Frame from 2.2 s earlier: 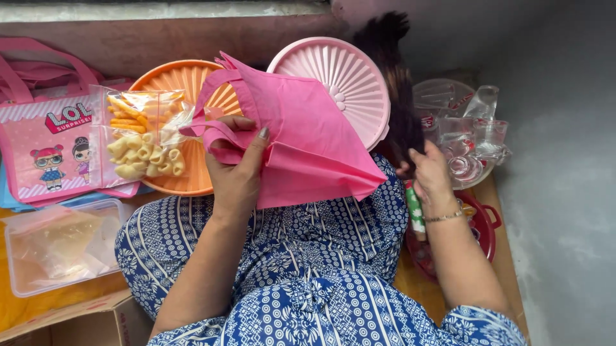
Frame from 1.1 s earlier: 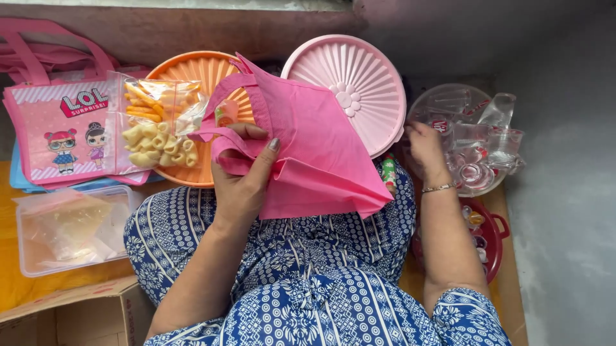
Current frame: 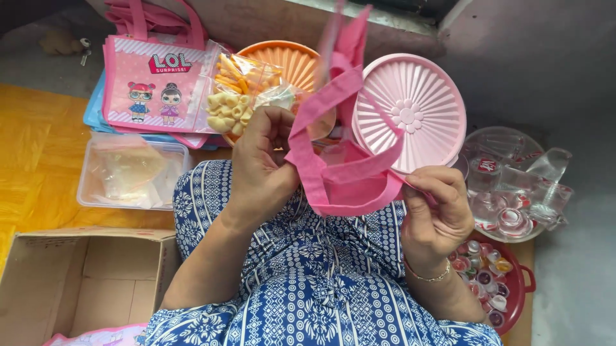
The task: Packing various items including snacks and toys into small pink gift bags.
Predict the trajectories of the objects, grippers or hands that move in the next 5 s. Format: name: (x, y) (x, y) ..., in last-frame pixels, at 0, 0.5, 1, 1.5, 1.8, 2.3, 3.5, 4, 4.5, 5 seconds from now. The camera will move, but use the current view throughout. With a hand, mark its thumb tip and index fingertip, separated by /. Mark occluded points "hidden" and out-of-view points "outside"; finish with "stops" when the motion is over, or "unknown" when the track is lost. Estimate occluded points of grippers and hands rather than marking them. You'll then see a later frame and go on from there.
pink LOL gift bag: (345, 135) (323, 104) (343, 115) (360, 124) (357, 111) (362, 116) (376, 110) (371, 108) (366, 118) (389, 130)
left hand: (313, 143)/(299, 126) (322, 164)/(347, 127) (289, 114)/(290, 106) (319, 121)/(327, 113) (342, 122)/(337, 127) (298, 114)/(320, 112) (268, 97)/(285, 109) (360, 188)/(378, 186) (327, 104)/(306, 51) (335, 111)/(349, 96)
right hand: (406, 184)/(409, 182) (375, 191)/(365, 178) (393, 132)/(389, 141) (412, 144)/(412, 139) (383, 151)/(374, 135) (414, 136)/(425, 133) (338, 138)/(369, 97) (333, 158)/(354, 108) (357, 158)/(372, 130) (464, 150)/(471, 147)

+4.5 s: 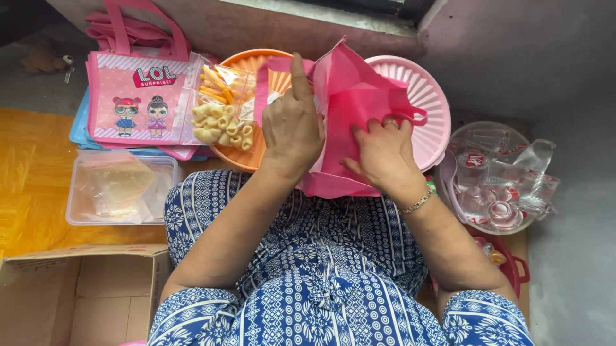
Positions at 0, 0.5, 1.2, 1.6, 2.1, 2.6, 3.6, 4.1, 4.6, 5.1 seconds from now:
pink LOL gift bag: (351, 120) (374, 132) (377, 119) (370, 113) (382, 114) (363, 112) (363, 111) (325, 127) (337, 117) (338, 113)
left hand: (312, 108)/(288, 57) (320, 115)/(333, 100) (342, 99)/(353, 87) (320, 80)/(327, 72) (336, 84)/(344, 76) (327, 76)/(334, 53) (326, 72)/(331, 61) (349, 121)/(355, 79) (358, 121)/(356, 87) (354, 135)/(347, 97)
right hand: (345, 161)/(358, 132) (449, 148)/(455, 144) (349, 143)/(360, 104) (372, 139)/(360, 103) (315, 134)/(320, 102) (333, 113)/(346, 73) (310, 174)/(298, 165) (379, 126)/(373, 111) (260, 146)/(239, 110) (247, 124)/(241, 103)

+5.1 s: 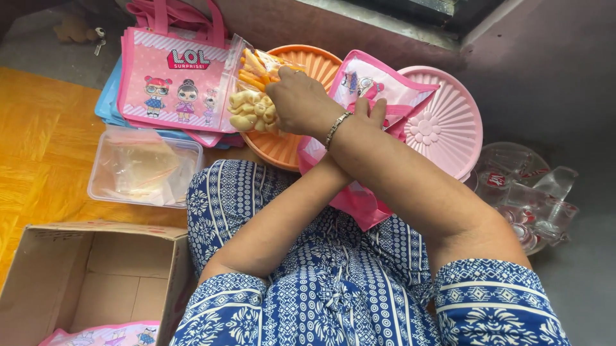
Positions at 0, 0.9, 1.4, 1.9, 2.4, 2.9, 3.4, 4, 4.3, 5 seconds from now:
pink LOL gift bag: (371, 120) (365, 164) (385, 140) (400, 141) (399, 127) (393, 132) (391, 129) (367, 106) (367, 105) (368, 110)
small clear packet of colorful candy: hidden (411, 79) (427, 137) (444, 141) (408, 113) (398, 111) hidden hidden hidden hidden
clear packet of pale tube snacks: (250, 111) (250, 111) (250, 111) (250, 111) (250, 111) (250, 111) (250, 111) (250, 111) (263, 111) (292, 110)
left hand: (385, 144)/(382, 105) (376, 121)/(381, 105) (358, 100)/(378, 80) (389, 112)/(394, 90) (380, 108)/(383, 67) (366, 111)/(369, 86) (364, 109)/(369, 80) (357, 115)/(354, 83) (361, 122)/(354, 92) (358, 140)/(351, 103)
right hand: (282, 120)/(278, 99) (471, 45)/(464, 32) (458, 125)/(451, 121) (470, 118)/(463, 116) (421, 95)/(413, 92) (406, 96)/(399, 94) (400, 112)/(422, 89) (238, 119)/(243, 91) (233, 104)/(200, 84) (246, 110)/(237, 106)

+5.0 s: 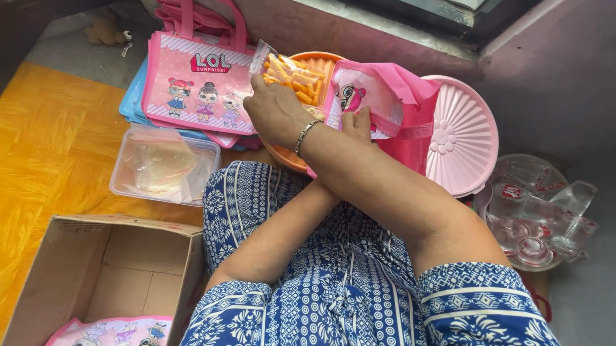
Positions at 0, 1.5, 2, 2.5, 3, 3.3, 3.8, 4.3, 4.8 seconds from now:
pink LOL gift bag: (385, 115) (411, 125) (402, 129) (388, 137) (384, 109) (376, 111) (373, 138) (390, 133) (386, 123)
clear packet of pale tube snacks: (310, 113) (382, 151) (378, 156) (393, 150) (388, 146) (385, 144) (380, 141) (372, 145) (363, 139)
clear packet of orange stick snacks: (293, 76) (293, 76) (293, 76) (293, 76) (277, 78) (276, 70) (294, 15) (401, 107) (355, 96)
left hand: (373, 145)/(368, 108) (378, 124)/(392, 99) (372, 122)/(383, 101) (380, 136)/(391, 106) (377, 143)/(368, 123) (366, 141)/(365, 121) (353, 130)/(365, 108) (345, 108)/(370, 107) (337, 99)/(351, 99)
right hand: (266, 113)/(256, 108) (408, 129)/(420, 137) (400, 150)/(418, 151) (444, 98)/(454, 87) (280, 88)/(282, 62) (284, 95)/(281, 49) (322, 17)/outside (383, 125)/(397, 96) (344, 119)/(340, 92)

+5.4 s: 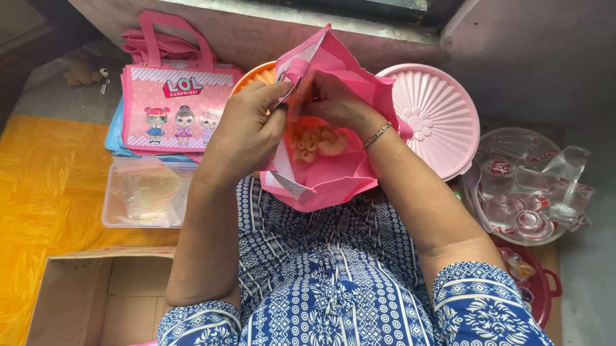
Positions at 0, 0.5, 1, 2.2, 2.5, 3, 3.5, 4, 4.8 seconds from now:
pink LOL gift bag: (329, 123) (320, 123) (329, 118) (339, 116) (338, 117) (328, 124) (318, 120) (304, 122) (300, 120)
small clear packet of colorful candy: hidden hidden hidden (355, 104) (352, 104) (323, 106) (309, 109) (298, 110) (298, 106)
clear packet of pale tube snacks: (318, 142) (314, 147) (309, 149) (351, 138) (348, 138) (325, 140) hidden hidden (312, 127)
clear packet of orange stick snacks: (298, 101) (287, 97) (294, 104) (316, 92) (313, 93) (289, 101) (281, 105) (270, 97) (271, 89)
clear sealed water cup: (532, 223) (532, 223) (532, 223) (564, 222) (556, 222) (590, 185) (302, 158) (274, 162) (266, 148)
left hand: (278, 111)/(292, 87) (264, 112)/(264, 96) (252, 121)/(254, 60) (273, 121)/(280, 86) (275, 122)/(283, 88) (260, 148)/(269, 81) (258, 140)/(266, 78) (252, 130)/(262, 73) (254, 123)/(266, 64)
right hand: (299, 110)/(300, 100) (277, 124)/(288, 77) (306, 154)/(312, 143) (524, 224)/(543, 207) (544, 231)/(561, 224) outside (313, 155)/(305, 137) (271, 153)/(271, 144) (266, 150)/(259, 134)

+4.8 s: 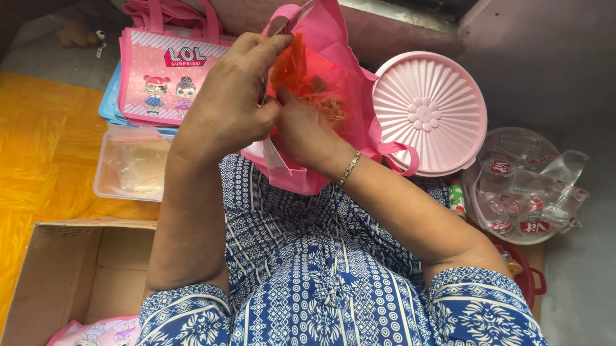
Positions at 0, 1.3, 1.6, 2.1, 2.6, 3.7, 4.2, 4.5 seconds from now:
pink LOL gift bag: (318, 101) (324, 111) (323, 111) (321, 113) (314, 117) (317, 110) stops
left hand: (269, 100)/(288, 37) (270, 102)/(287, 53) (271, 78)/(268, 61) (301, 75)/(301, 78) (303, 108)/(301, 79) (319, 107)/(322, 105) (323, 115)/(327, 114) (329, 123)/(324, 120)
right hand: (275, 131)/(268, 114) (416, 156)/(412, 146) (385, 142)/(385, 135) (344, 124)/(350, 118) (344, 107)/(341, 104) (332, 108)/(333, 107) (332, 107)/(336, 108) (338, 106)/(337, 90)

